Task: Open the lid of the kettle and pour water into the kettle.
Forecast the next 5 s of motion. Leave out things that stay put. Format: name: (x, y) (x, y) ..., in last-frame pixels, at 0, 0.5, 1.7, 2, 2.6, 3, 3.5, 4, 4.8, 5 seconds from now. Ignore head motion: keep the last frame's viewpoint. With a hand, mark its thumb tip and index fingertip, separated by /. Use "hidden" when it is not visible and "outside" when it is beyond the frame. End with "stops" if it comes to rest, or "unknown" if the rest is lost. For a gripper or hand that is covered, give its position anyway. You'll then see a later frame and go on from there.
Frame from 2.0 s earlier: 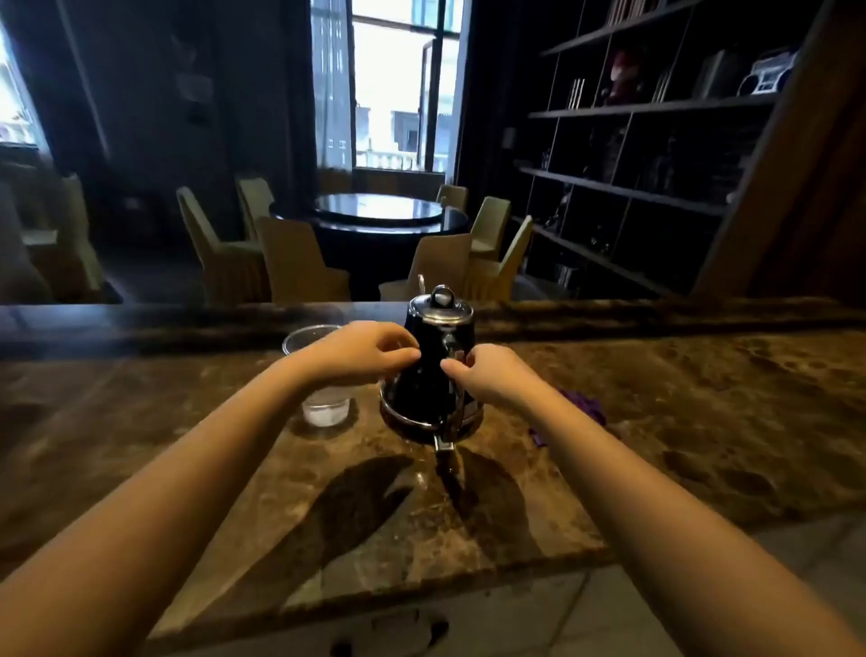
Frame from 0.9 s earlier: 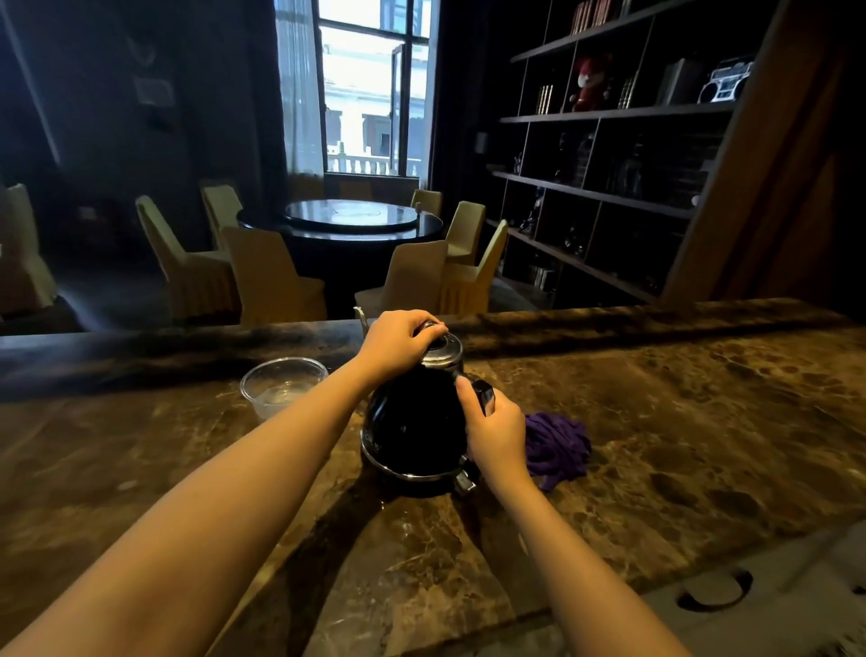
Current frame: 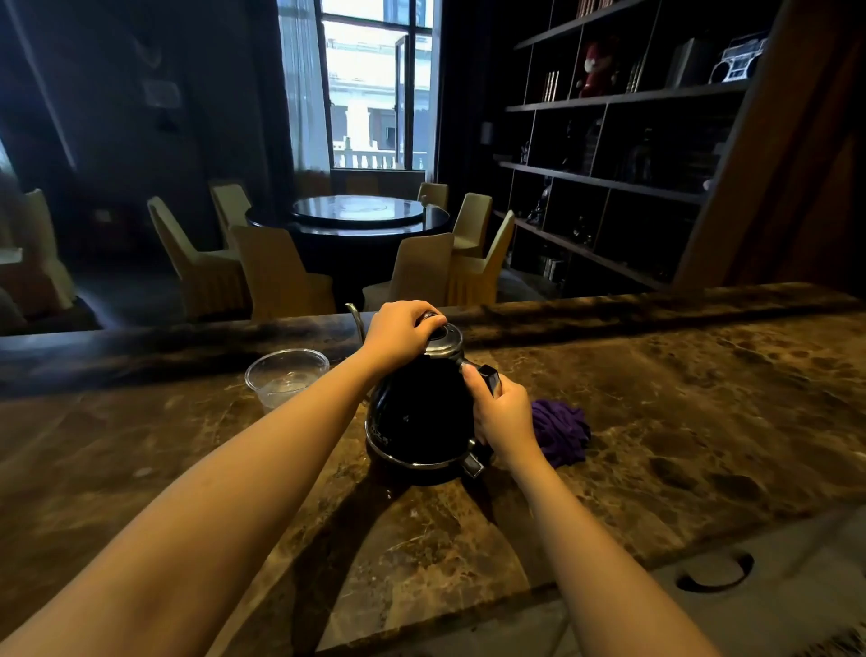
round metal kettle lid: (434, 336) (430, 308) (246, 512) (245, 499) stops
clear plastic cup: (290, 385) (290, 385) (290, 385) (285, 403) (295, 374) (334, 328) (357, 304) (359, 284) (365, 276) (368, 276)
left hand: (441, 314)/(441, 315) (436, 282)/(438, 286) (259, 493)/(268, 459) (297, 406)/(263, 360) (323, 374)/(289, 327) (370, 326)/(347, 277) (396, 314)/(377, 256) (398, 304)/(382, 237) (400, 313)/(396, 240) (402, 317)/(399, 238)
right hand: (464, 368)/(463, 394) (463, 367)/(462, 394) (471, 358)/(469, 384) (474, 356)/(468, 382) (478, 358)/(472, 370) (479, 360)/(469, 363) (478, 362)/(476, 380) stops

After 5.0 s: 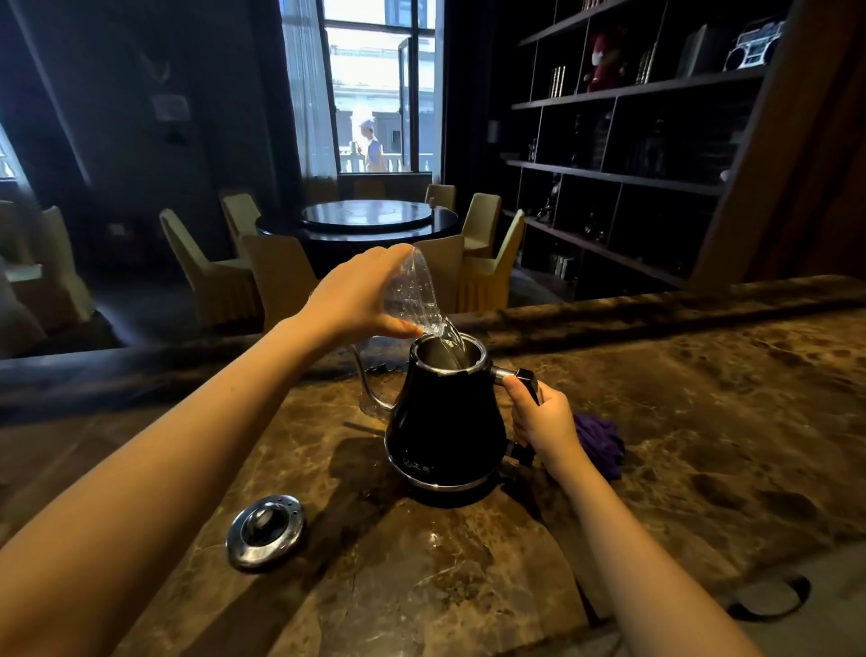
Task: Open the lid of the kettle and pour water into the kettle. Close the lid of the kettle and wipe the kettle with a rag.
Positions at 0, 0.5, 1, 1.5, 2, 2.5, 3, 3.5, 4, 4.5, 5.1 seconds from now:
round metal kettle lid: (265, 530) (265, 530) (265, 530) (265, 530) (265, 530) (265, 530) (265, 525) (433, 329) (458, 349) stops
clear plastic cup: (390, 294) (389, 288) (391, 271) (399, 278) (336, 382) (304, 420) (306, 404) stops
left hand: (424, 335)/(418, 250) (427, 331)/(426, 245) (431, 314)/(442, 225) (440, 317)/(429, 224) (357, 372)/(314, 337) (321, 444)/(271, 403) (258, 502)/(256, 486) (441, 304)/(425, 310) (471, 333)/(458, 334) (475, 331)/(461, 332) (466, 336)/(452, 339)

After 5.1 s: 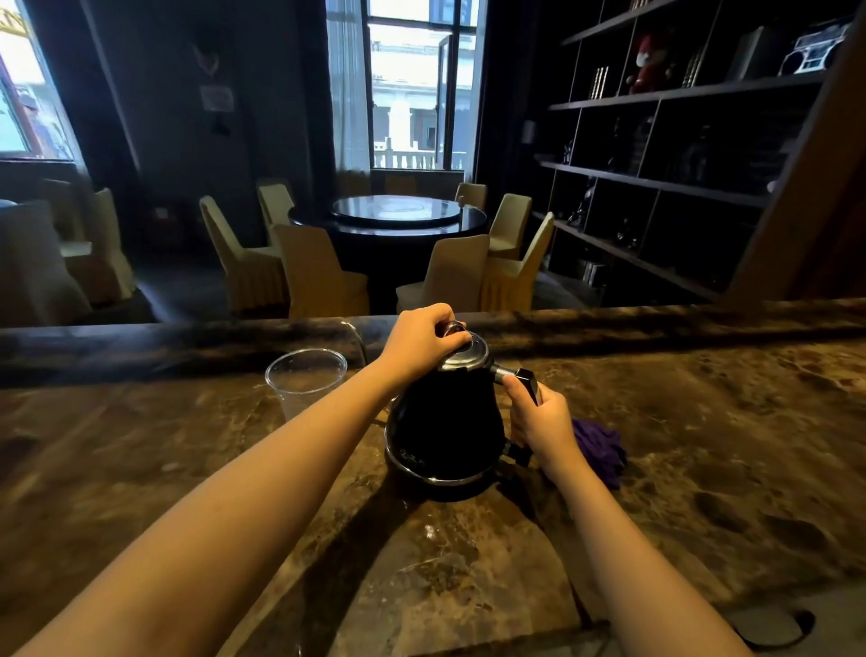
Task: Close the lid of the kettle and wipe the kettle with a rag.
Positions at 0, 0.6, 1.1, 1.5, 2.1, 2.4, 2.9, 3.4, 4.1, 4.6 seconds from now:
black gooseneck kettle: (447, 415) (456, 420) (456, 420) (456, 420) (455, 401) (460, 399) (460, 404) (465, 414) (469, 411) (469, 419)
round metal kettle lid: (457, 348) (466, 353) (472, 355) (473, 356) (471, 334) (478, 332) (476, 339) (479, 351) stops
purple rag: (598, 451) (598, 451) (579, 461) (622, 498) (542, 413) (526, 424) (506, 394) (492, 435) (513, 515) (586, 472)
left hand: (469, 333)/(454, 334) (469, 334)/(456, 348) (475, 335)/(457, 341) (476, 333)/(483, 327) (477, 315)/(481, 318) (481, 312)/(488, 319) (485, 319)/(478, 332) (491, 327)/(486, 341) (486, 336)/(493, 334) (489, 351)/(512, 343)
right hand: (503, 375)/(506, 393) (550, 394)/(554, 397) (566, 444)/(579, 424) (639, 459)/(631, 449) (532, 355)/(530, 342) (505, 407)/(515, 383) (455, 403)/(457, 369) (460, 448)/(447, 413) (497, 508)/(477, 486) (566, 423)/(557, 405)

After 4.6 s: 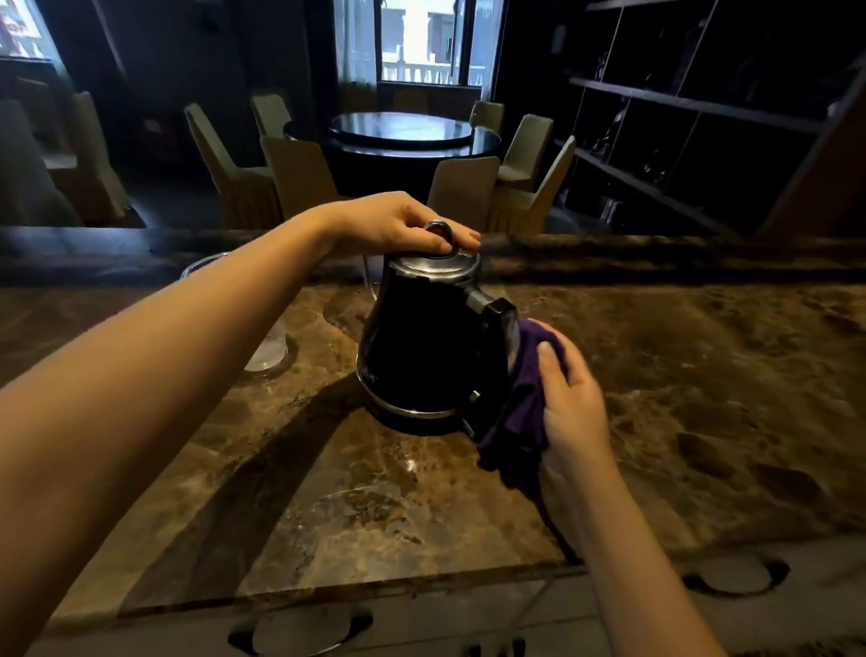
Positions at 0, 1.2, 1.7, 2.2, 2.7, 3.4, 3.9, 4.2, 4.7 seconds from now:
black gooseneck kettle: (425, 339) (403, 331) (414, 282) (429, 276) (442, 282) (443, 300) (444, 310) (458, 292) (421, 291)
round metal kettle lid: (436, 256) (392, 231) (427, 98) (433, 46) (492, 5) (452, 90) (473, 128) (478, 131) (408, 173)
purple rag: (525, 396) (526, 404) (483, 245) (480, 335) (631, 421) (642, 495) (607, 360) (524, 453) (477, 473)
left hand: (446, 254)/(476, 247) (309, 244)/(306, 301) (284, 83)/(275, 194) (286, 38)/(262, 175) outside/(256, 175) (263, 98)/(262, 231) (301, 125)/(294, 236) (342, 156)/(340, 244) (357, 207)/(363, 270)
right hand: (532, 345)/(523, 324) (538, 352)/(548, 318) (379, 312)/(393, 186) (321, 397)/(282, 340) (476, 306)/(511, 191) (643, 387)/(633, 315) (613, 247)/(576, 229) (566, 381)/(573, 348) (467, 427)/(474, 379)

